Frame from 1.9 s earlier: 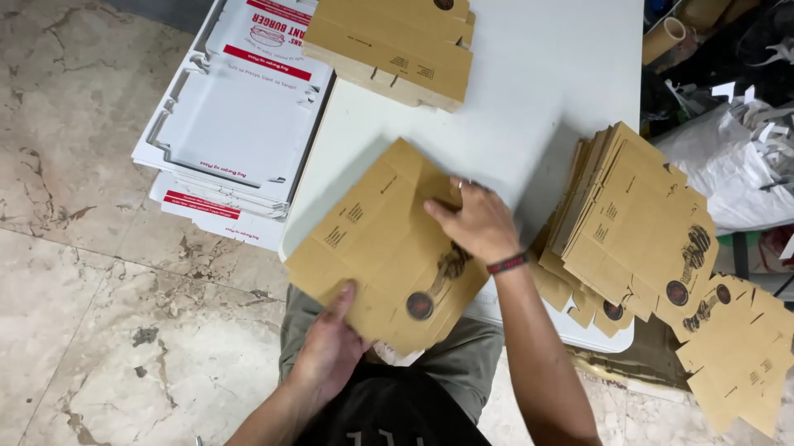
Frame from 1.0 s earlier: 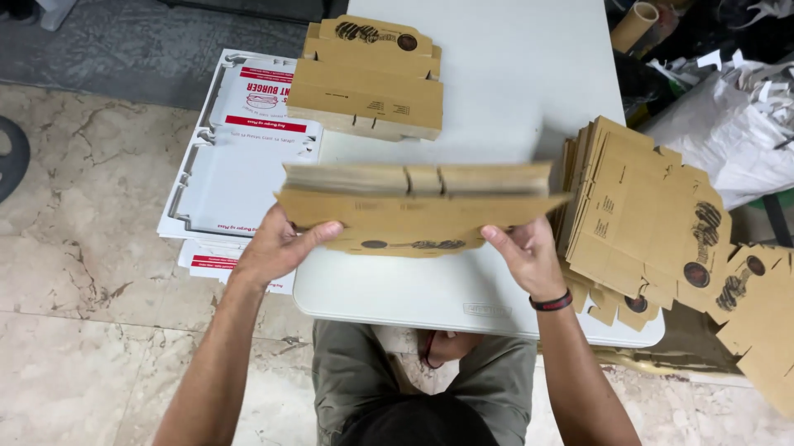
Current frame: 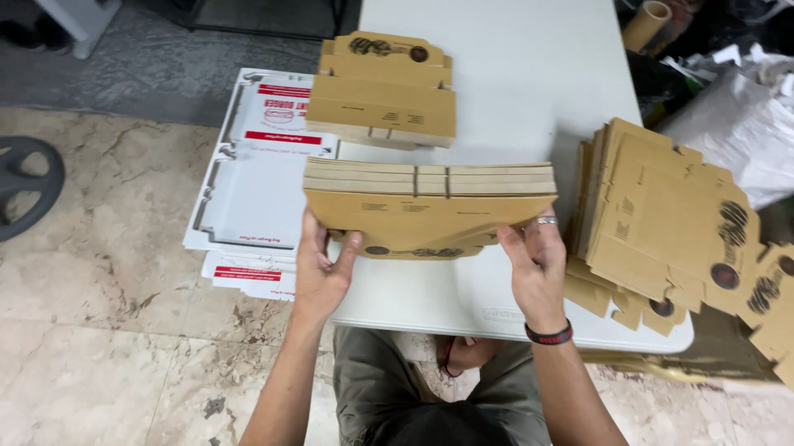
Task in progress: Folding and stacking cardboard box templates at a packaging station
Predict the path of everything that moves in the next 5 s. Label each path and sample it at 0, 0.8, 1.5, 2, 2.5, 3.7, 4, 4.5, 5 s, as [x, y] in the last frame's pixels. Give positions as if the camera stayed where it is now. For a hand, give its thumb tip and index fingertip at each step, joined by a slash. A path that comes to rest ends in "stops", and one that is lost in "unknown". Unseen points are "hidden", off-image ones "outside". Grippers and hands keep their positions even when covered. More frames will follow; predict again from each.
stack of brown cardboard box templates: [428, 207] [433, 202] [396, 46] [391, 67] stops
stack of brown cardboard box templates: [670, 213] [670, 213] [670, 213] [670, 213] [670, 213] [670, 213] [649, 220] [640, 217] [645, 213]
left hand: [363, 236]/[324, 185] [348, 225]/[332, 194] [334, 29]/[330, 32] [344, 54]/[336, 60] outside [610, 188]/[583, 150] [643, 226]/[599, 180] stops
right hand: [502, 227]/[532, 176] [523, 222]/[524, 199] [470, 39]/[472, 46] [459, 63]/[460, 78] [396, 157]/[411, 165] [760, 226]/[782, 253] [726, 228]/[739, 249] [712, 218]/[749, 218] [723, 206]/[754, 217]

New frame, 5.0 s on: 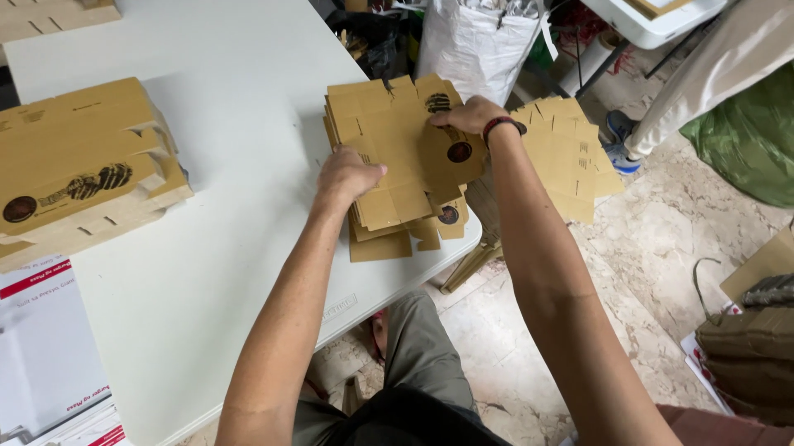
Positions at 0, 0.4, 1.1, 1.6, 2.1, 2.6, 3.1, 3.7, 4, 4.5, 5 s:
stack of brown cardboard box templates: [403, 151] [400, 151] [402, 146] [405, 140] [278, 173] [223, 298] [227, 271] [238, 284] [228, 295] [207, 316] [286, 417]
left hand: [381, 168]/[338, 153] [384, 169]/[339, 150] [384, 169]/[340, 154] [385, 168]/[342, 155] [185, 244]/[17, 228] [163, 370]/[96, 343] [181, 360]/[115, 334] [185, 361]/[114, 342] [191, 357]/[138, 348] outside/[75, 378] outside
right hand: [429, 121]/[462, 114] [428, 122]/[455, 118] [430, 121]/[454, 118] [431, 87]/[445, 107] [258, 160]/[240, 112] [198, 349]/[177, 262] [283, 268]/[266, 197] [286, 263]/[282, 186] [182, 344]/[91, 247] [139, 334]/[209, 279] [271, 415]/[313, 269]

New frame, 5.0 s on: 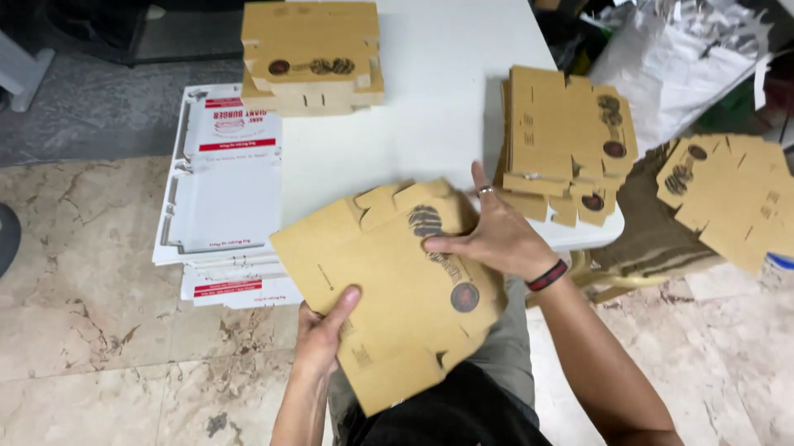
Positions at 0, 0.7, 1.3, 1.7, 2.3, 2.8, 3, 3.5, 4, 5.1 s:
stack of brown cardboard box templates: [391, 291] [388, 378] [395, 378] [402, 371] [398, 367] [399, 367] [399, 366] [399, 364] [395, 361] [389, 346]
left hand: [360, 283]/[356, 284] [316, 388]/[320, 366] [310, 316]/[326, 347] [316, 308]/[326, 342] [319, 302]/[329, 340] [311, 305]/[324, 342] [313, 306]/[327, 345] [316, 304]/[330, 343] [310, 298]/[322, 335] [298, 311]/[310, 348]
right hand: [416, 252]/[477, 169] [366, 337]/[404, 323] [342, 355]/[375, 339] [344, 357]/[366, 335] [462, 383]/[434, 354] [453, 368]/[434, 350] [457, 370]/[435, 352] [458, 375]/[435, 355] [447, 347]/[440, 343] [435, 344]/[421, 337]

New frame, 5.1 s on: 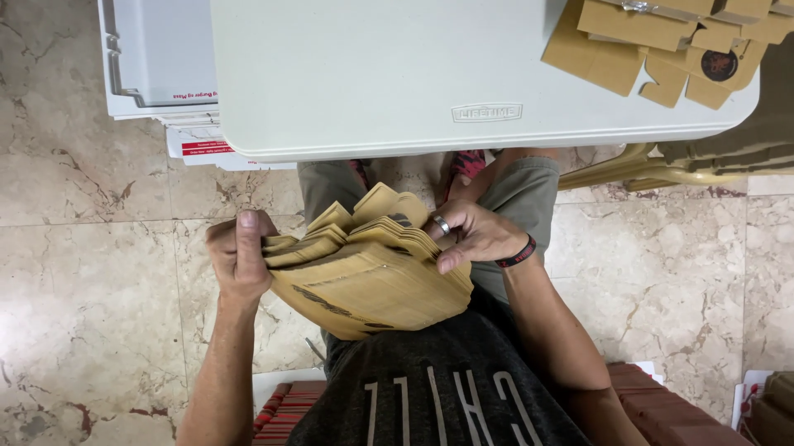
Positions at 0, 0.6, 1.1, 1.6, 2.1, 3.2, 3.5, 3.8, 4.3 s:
stack of brown cardboard box templates: [370, 266] [373, 268] [368, 268] [367, 266] [366, 267] [349, 286] [346, 287] [348, 283] [352, 280]
right hand: [429, 273]/[413, 260] [440, 279]/[416, 261] [441, 287]/[400, 239] [434, 289]/[404, 246] [426, 246]/[399, 240] [421, 260]/[388, 240] [421, 287]/[399, 240] [421, 284]/[398, 239] [421, 278]/[400, 244]

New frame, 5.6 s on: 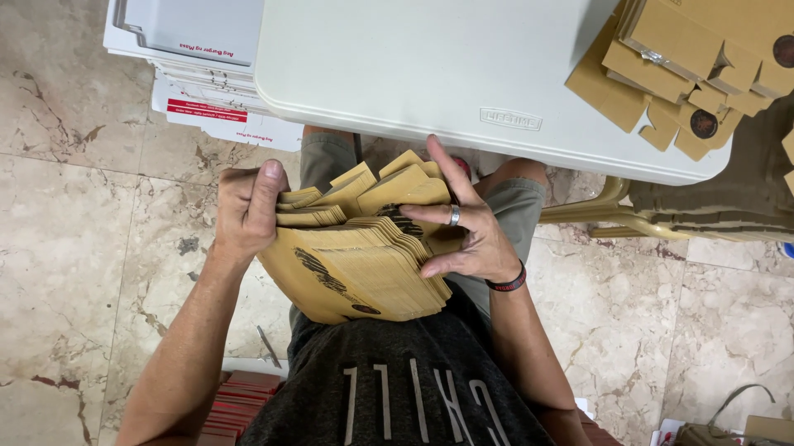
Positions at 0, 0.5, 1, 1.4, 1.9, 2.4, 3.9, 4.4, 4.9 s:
right hand: [420, 280]/[405, 213] [419, 216]/[396, 212] [413, 285]/[398, 217] [413, 278]/[401, 220] [415, 277]/[401, 226] [414, 299]/[389, 226] [414, 220]/[413, 207] [405, 291]/[394, 223] [408, 294]/[395, 226]

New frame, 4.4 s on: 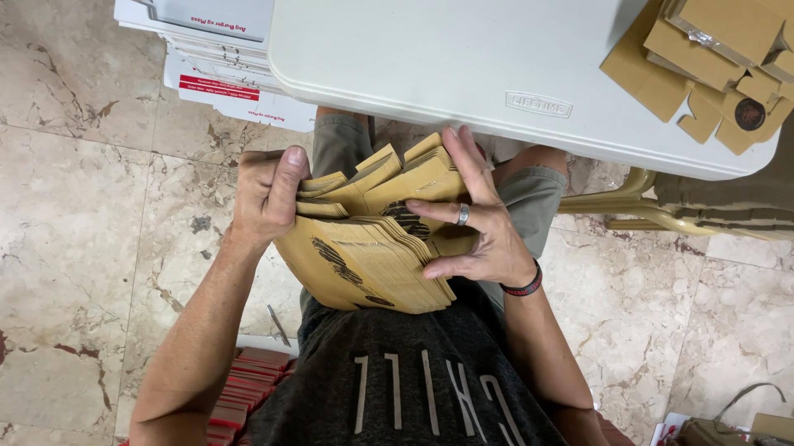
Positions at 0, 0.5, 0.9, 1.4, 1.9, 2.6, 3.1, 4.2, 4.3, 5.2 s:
left hand: [296, 153]/[298, 198] [293, 156]/[299, 201] [295, 155]/[301, 199] [295, 153]/[302, 200] [294, 155]/[300, 200] [300, 157]/[282, 204] [299, 160]/[289, 207] stops
right hand: [420, 282]/[411, 211] [423, 286]/[412, 215] [421, 229]/[426, 225] [417, 229]/[427, 226] [423, 216]/[423, 207] [418, 274]/[407, 214] [425, 274]/[408, 220] [414, 279]/[405, 210] [416, 278]/[405, 210] [401, 284]/[397, 216]

